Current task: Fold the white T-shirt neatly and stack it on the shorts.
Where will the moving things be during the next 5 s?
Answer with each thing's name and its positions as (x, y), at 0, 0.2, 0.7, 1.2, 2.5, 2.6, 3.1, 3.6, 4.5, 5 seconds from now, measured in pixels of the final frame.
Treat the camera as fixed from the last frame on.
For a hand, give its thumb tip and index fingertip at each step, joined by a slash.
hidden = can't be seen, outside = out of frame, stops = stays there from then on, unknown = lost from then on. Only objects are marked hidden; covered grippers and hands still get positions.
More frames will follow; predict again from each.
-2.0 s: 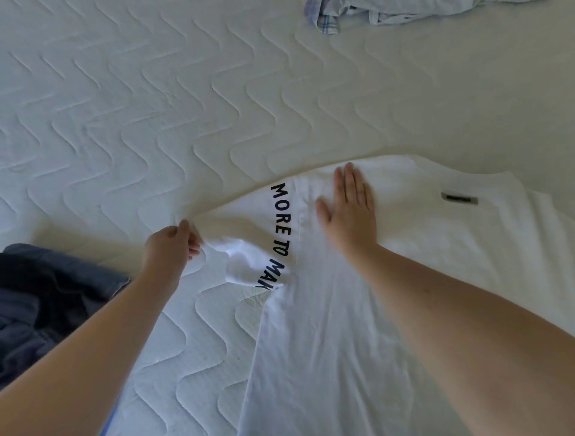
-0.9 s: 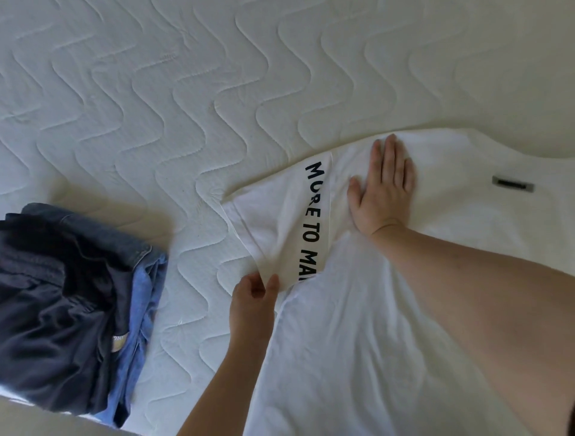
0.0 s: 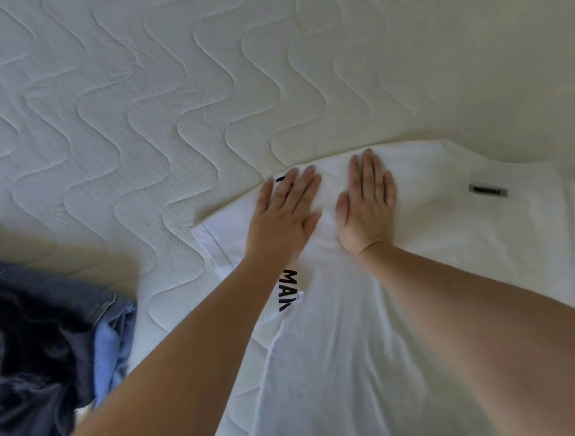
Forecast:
white T-shirt with black sleeve lettering: (454, 351) (454, 351) (454, 351) (454, 351) (512, 362) (523, 368) (495, 355) (531, 361) (476, 348) (508, 351)
left hand: (315, 211)/(310, 178) (316, 213)/(310, 176) (317, 209)/(313, 171) (492, 286)/(496, 248) (529, 269)/(537, 229) (531, 269)/(539, 230) (533, 270)/(547, 234) (535, 270)/(541, 232) (538, 270)/(536, 231) (536, 271)/(534, 231)
right hand: (347, 193)/(360, 158) (343, 194)/(360, 159) (341, 199)/(355, 162) (523, 306)/(541, 277) outside outside outside outside outside outside

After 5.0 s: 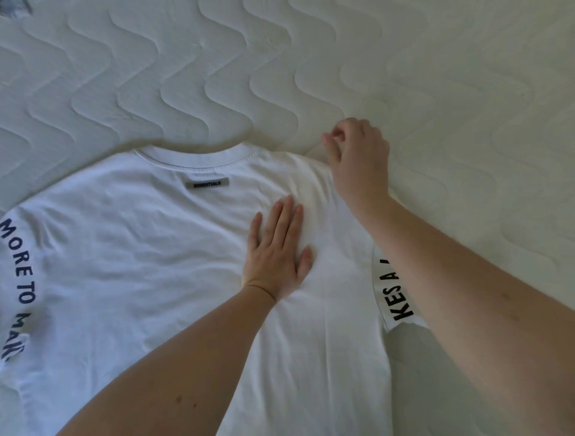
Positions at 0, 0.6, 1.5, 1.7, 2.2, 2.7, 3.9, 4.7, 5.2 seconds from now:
white T-shirt with black sleeve lettering: (207, 346) (205, 344) (234, 351) (237, 353) (259, 367) (258, 373) (247, 372) (215, 344) (201, 342)
left hand: (307, 246)/(293, 206) (305, 246)/(293, 206) (303, 244)/(295, 200) (352, 251)/(356, 220) (451, 290)/(454, 283) (452, 280)/(476, 260) (459, 249)/(492, 235) (319, 167)/(319, 159) (320, 164)/(323, 163)
right hand: (326, 134)/(338, 133) (366, 180)/(387, 149) (426, 313)/(436, 313) (422, 324)/(434, 321) (435, 349)/(447, 331) (438, 331)/(441, 333) (429, 314)/(445, 309) (419, 295)/(426, 285) (270, 314)/(276, 315)

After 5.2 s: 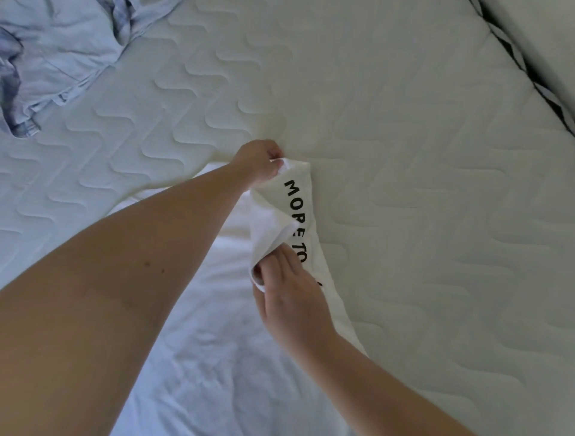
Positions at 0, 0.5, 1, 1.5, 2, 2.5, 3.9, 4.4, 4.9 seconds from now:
white T-shirt with black sleeve lettering: (220, 337) (207, 337) (206, 334) (208, 334) (217, 342) (213, 365) (205, 395) (201, 400) (200, 404)
left hand: (279, 162)/(281, 160) (273, 153)/(279, 148) (264, 175)/(265, 176) (278, 172)/(278, 168) (257, 272)/(248, 279) (347, 368)/(343, 358) outside outside outside
right hand: (260, 279)/(261, 273) (229, 303)/(224, 283) (224, 296)/(214, 281) (226, 293)/(209, 280) (311, 373)/(322, 334) outside/(378, 420) outside outside outside

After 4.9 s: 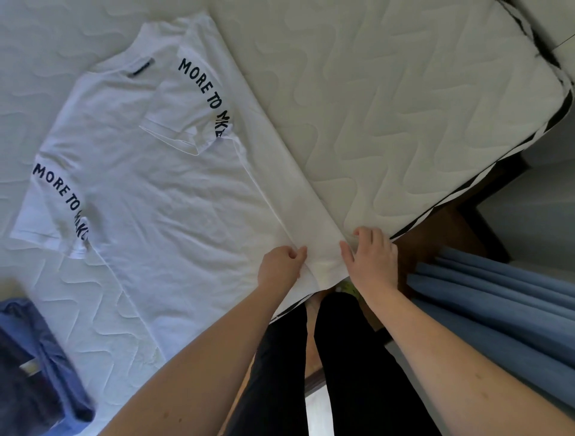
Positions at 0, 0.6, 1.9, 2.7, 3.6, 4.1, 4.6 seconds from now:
white T-shirt with black sleeve lettering: (184, 193) (182, 189) (182, 189) (181, 193) (193, 202) (193, 202) (195, 197)
left hand: (302, 246)/(295, 266) (259, 145)/(253, 117) (286, 151)/(272, 123) (309, 253)/(304, 255) (221, 252)/(228, 257) (122, 274)/(126, 274) (63, 252)/(75, 254)
right hand: (345, 244)/(359, 236) (276, 175)/(273, 150) (298, 266)/(308, 238) (338, 257)/(339, 258) (258, 225)/(255, 228) (164, 238)/(171, 225) (135, 199)/(140, 213)

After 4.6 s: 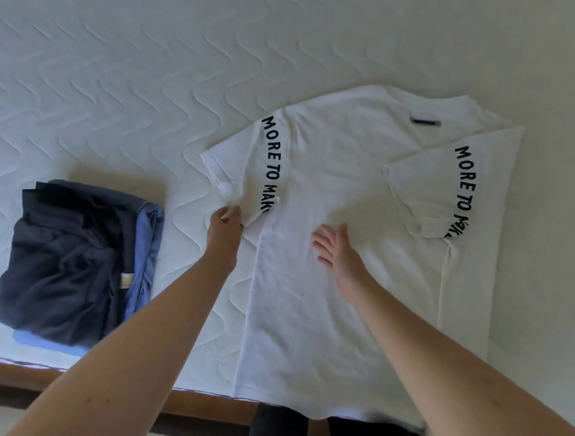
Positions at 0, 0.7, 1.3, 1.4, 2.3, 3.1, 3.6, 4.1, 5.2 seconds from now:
white T-shirt with black sleeve lettering: (368, 252) (377, 247) (382, 246) (381, 244) (389, 247) (392, 245) (394, 248) (392, 242) (396, 252)
left hand: (235, 207)/(232, 208) (235, 167)/(237, 176) (237, 172)/(237, 178) (236, 171)/(236, 177) (313, 138)/(323, 133) (330, 114)/(324, 106) (334, 107)/(329, 97) (302, 182)/(305, 191) (320, 347)/(309, 346)
right hand: (341, 226)/(318, 228) (346, 111)/(318, 125) (341, 98)/(321, 112) (342, 96)/(321, 110) (352, 118)/(349, 139) (374, 157)/(388, 164) (390, 154)/(395, 148) (330, 227)/(332, 235) (320, 281)/(323, 285)

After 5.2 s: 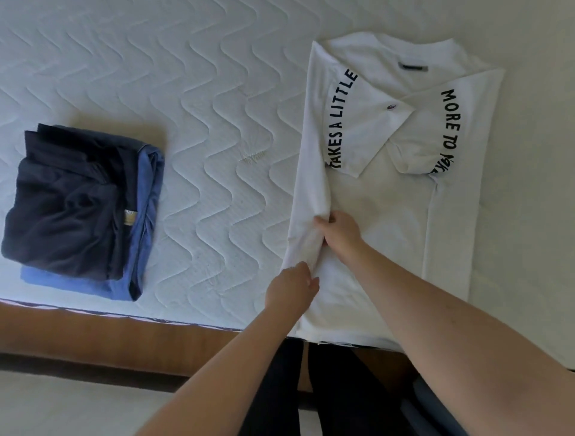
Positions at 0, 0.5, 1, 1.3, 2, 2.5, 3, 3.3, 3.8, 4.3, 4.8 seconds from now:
white T-shirt with black sleeve lettering: (386, 193) (386, 199) (386, 197) (385, 196) (387, 195) (387, 193) (388, 188) (390, 185) (392, 184) (391, 186) (392, 182)
left hand: (315, 274)/(305, 276) (288, 273)/(286, 284) (294, 303)/(288, 308) (289, 319)/(281, 315) (299, 219)/(291, 220) (302, 198)/(292, 190) (319, 189)/(325, 163) (323, 196)/(332, 164) (332, 188)/(331, 166) (327, 113)/(333, 80) (325, 68)/(332, 47)
right hand: (315, 217)/(318, 223) (302, 285)/(307, 283) (317, 318)/(321, 321) (318, 327)/(321, 333) (328, 207)/(330, 215) (353, 169)/(351, 185) (376, 149)/(377, 157) (351, 153)/(356, 159) (363, 140)/(368, 156) (386, 111)/(396, 106) (386, 104)/(388, 109)

